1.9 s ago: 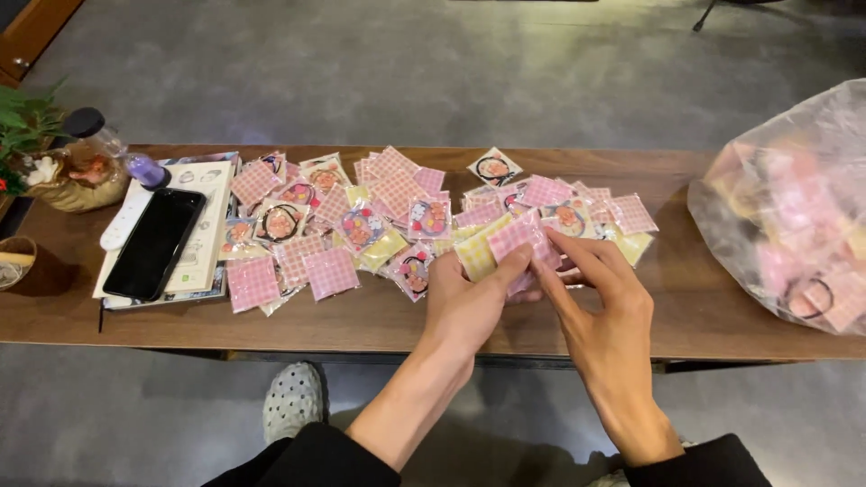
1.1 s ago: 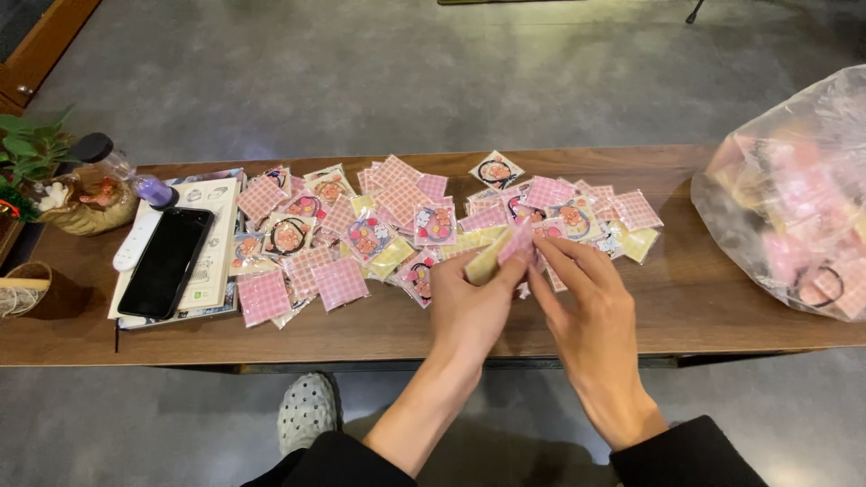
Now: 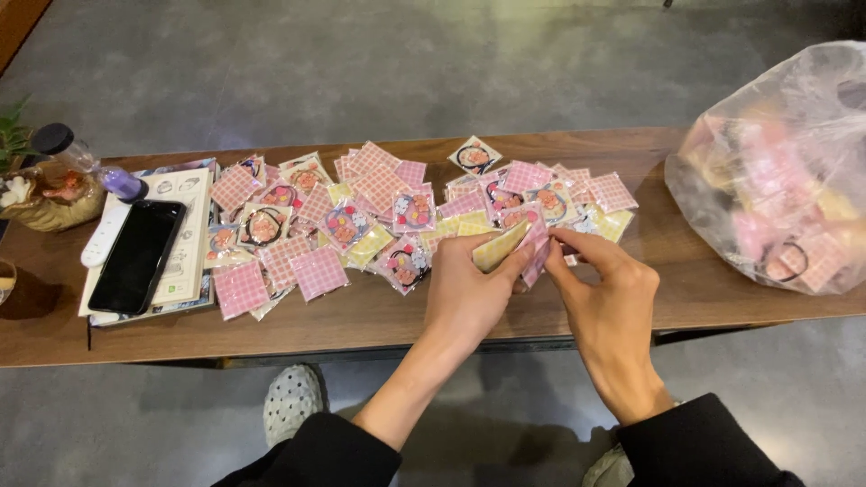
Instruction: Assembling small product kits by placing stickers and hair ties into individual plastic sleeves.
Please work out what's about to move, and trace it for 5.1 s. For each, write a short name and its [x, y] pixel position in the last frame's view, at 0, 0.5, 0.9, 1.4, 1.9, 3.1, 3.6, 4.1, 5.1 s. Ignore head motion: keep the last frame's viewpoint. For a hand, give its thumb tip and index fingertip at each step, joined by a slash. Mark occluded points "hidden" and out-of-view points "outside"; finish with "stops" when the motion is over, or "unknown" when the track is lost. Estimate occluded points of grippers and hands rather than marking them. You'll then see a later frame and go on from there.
pink gingham packet: [533, 249] [535, 251] [537, 250] [543, 254] [548, 249] [537, 243] [535, 240] [543, 241] [563, 256]
yellow gingham packet: [499, 249] [497, 246] [498, 245] [500, 244] [496, 244] [479, 231] [473, 231] [480, 232] [497, 244]
black hair tie: hidden hidden hidden hidden hidden [619, 234] [624, 266] [616, 263] [623, 259]
left hand: [538, 250]/[537, 255] [530, 253]/[526, 249] [529, 252]/[517, 243] [535, 254]/[518, 242] [527, 256]/[512, 247] [524, 242]/[509, 223] [535, 246]/[508, 232] [545, 248]/[515, 234] [559, 265]/[531, 239]
right hand: [553, 245]/[549, 231] [555, 243]/[553, 231] [558, 242]/[556, 230] [568, 242]/[569, 231] [589, 243]/[589, 230] [642, 202]/[631, 208] [604, 221]/[599, 227] [557, 256]/[563, 248] [557, 232]/[554, 226]

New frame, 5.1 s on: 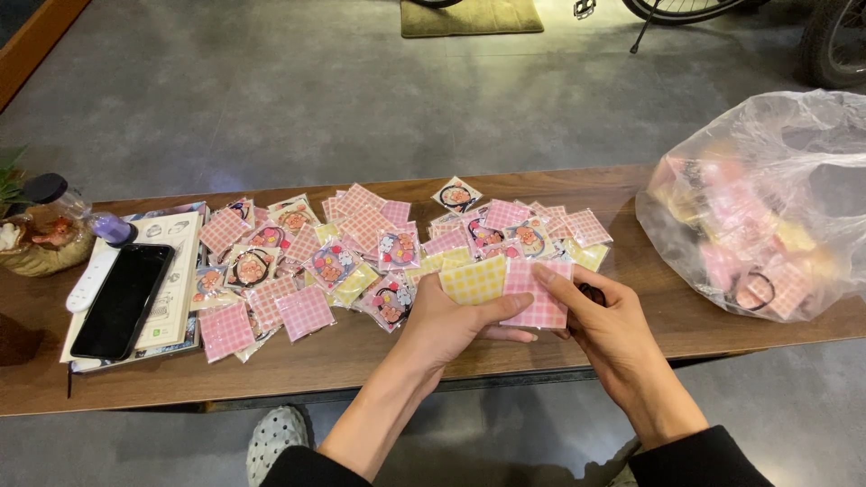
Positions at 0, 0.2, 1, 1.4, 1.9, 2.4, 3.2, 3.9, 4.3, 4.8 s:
pink gingham packet: [536, 292] [536, 293] [511, 291] [514, 287] [489, 264] [454, 251] [353, 211] [467, 240] [533, 257] [549, 260]
yellow gingham packet: [474, 281] [474, 282] [454, 277] [453, 268] [415, 260] [397, 255] [369, 250] [539, 341] [518, 286] [490, 277]
black hair tie: [591, 295] [593, 294] [588, 298] [593, 295] [608, 302] [573, 305] [512, 309] [588, 298] [601, 287] [602, 275]
left hand: [532, 302]/[507, 276] [535, 300]/[508, 275] [522, 281]/[510, 270] [498, 258]/[500, 270] [461, 254]/[440, 264] [422, 250]/[428, 265] [378, 241]/[364, 226] [506, 355]/[543, 285] [519, 302]/[533, 266] [520, 274]/[533, 267]
right hand: [528, 270]/[527, 264] [535, 273]/[534, 270] [529, 277]/[527, 290] [538, 274]/[541, 294] [610, 257]/[608, 260] [523, 333]/[497, 331] [527, 286]/[497, 289] [591, 269]/[580, 282] [616, 250]/[571, 258] [625, 228]/[574, 235]

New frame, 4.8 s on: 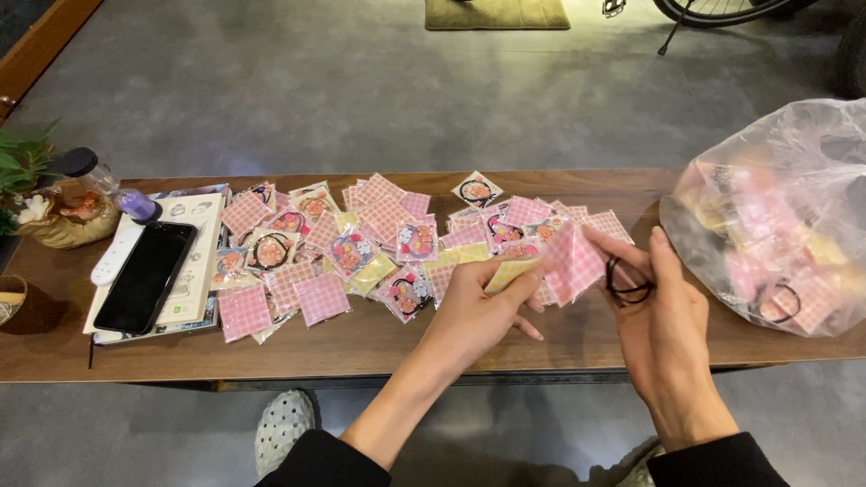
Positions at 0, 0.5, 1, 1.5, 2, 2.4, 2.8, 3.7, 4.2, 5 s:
pink gingham packet: [574, 261] [572, 277] [826, 225] [861, 194] [783, 181] hidden hidden hidden hidden hidden
yellow gingham packet: [511, 275] [512, 271] [478, 261] [487, 268] [495, 274] [533, 347] [531, 460] [540, 478] [549, 485] [568, 477]
black hair tie: [628, 279] [614, 287] [835, 253] [848, 207] hidden hidden hidden hidden hidden hidden
left hand: [544, 273]/[556, 267] [549, 268]/[565, 264] [510, 256]/[518, 271] unknown
right hand: [655, 233]/[600, 236] [639, 231]/[578, 250] outside/[854, 232] outside [773, 201]/[791, 214] [746, 365]/[742, 316] [559, 483]/[547, 454] outside/[578, 481] outside/[579, 463] outside/[572, 465]

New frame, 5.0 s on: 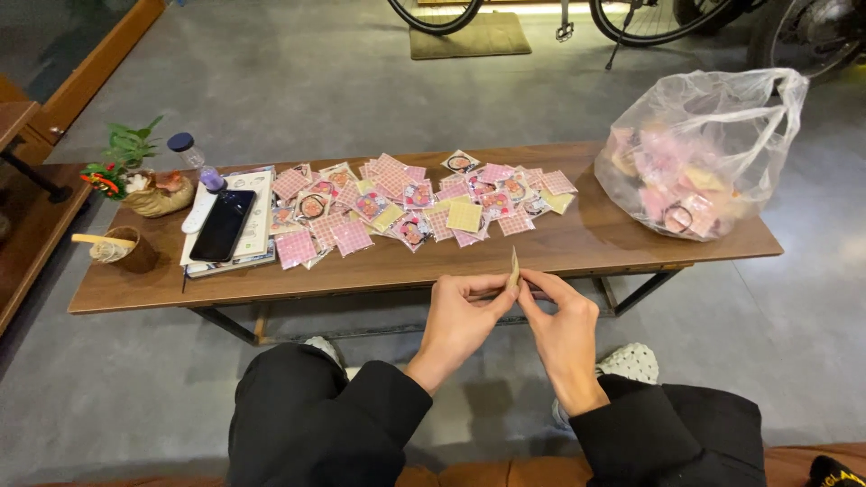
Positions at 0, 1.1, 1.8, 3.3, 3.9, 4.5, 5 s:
yellow gingham packet: [514, 271] [512, 282] [516, 281] [503, 276] [508, 277] [522, 289] [522, 290]
left hand: [527, 289]/[514, 272] [510, 288]/[506, 262] [508, 285]/[504, 265] [508, 287]/[501, 273] [507, 283]/[503, 279] [519, 291]/[518, 285] [520, 293]/[518, 288]
right hand: [519, 282]/[518, 271] [528, 280]/[530, 273] [552, 274]/[552, 265] [553, 262]/[539, 267] [521, 278]/[521, 277] [523, 277]/[519, 272] [521, 274]/[521, 268]

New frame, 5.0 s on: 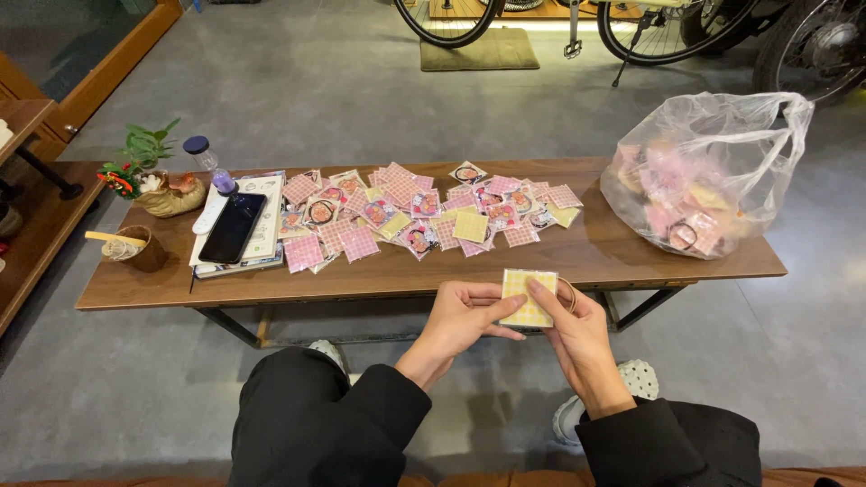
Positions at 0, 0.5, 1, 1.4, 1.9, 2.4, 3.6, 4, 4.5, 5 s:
yellow gingham packet: [528, 299] [523, 302] [512, 297] [509, 299] [521, 299] [494, 259] [691, 197] [733, 181] hidden hidden
peach gingham packet: [447, 234] [447, 234] [447, 234] [447, 234] [447, 234] [447, 234] hidden hidden hidden [473, 185]
left hand: [526, 302]/[524, 297] [517, 295]/[512, 294] [511, 288]/[502, 286] [505, 280]/[502, 276] [506, 279]/[505, 276] [489, 273]/[496, 260] [483, 271]/[492, 235] [481, 271]/[468, 245] [467, 252]/[471, 235] [469, 186]/[477, 197]
right hand: [527, 283]/[527, 278] [525, 287]/[526, 284] [530, 283]/[530, 285] [523, 285]/[524, 285] [533, 277]/[530, 286] [544, 284]/[524, 293] [703, 201]/[702, 204] [722, 173]/[720, 173] [689, 190]/[700, 197] [706, 192]/[704, 199]

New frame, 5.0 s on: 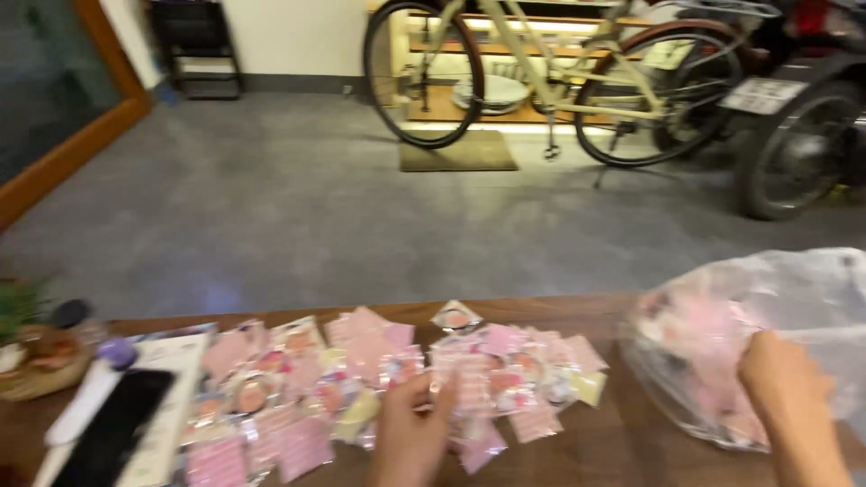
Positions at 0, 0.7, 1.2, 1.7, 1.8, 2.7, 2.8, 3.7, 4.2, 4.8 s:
yellow gingham packet with cartoon front: hidden [435, 375] [488, 389] [475, 398] [476, 397] [491, 414] [492, 417] [501, 415] [502, 417] [481, 406]
peach gingham packet: [463, 379] [470, 378] [535, 388] [511, 398] [506, 392] [524, 417] [525, 418] [525, 411] [536, 421] [529, 404]
left hand: [457, 379]/[468, 392] [457, 357]/[428, 352] [523, 386]/[518, 383] [511, 388]/[511, 390] [520, 393]/[514, 389] [525, 417]/[526, 410] [526, 419]/[522, 407] [532, 419]/[537, 422] [530, 426]/[525, 405] [523, 412]/[509, 418]
right hand: [764, 364]/[758, 367] [492, 370]/[496, 338] [552, 398]/[557, 371] [527, 420]/[528, 386] [525, 423]/[527, 388] [539, 439]/[539, 422] [542, 437]/[541, 419] [542, 437]/[540, 419] [559, 424]/[559, 414] [575, 400]/[582, 392]

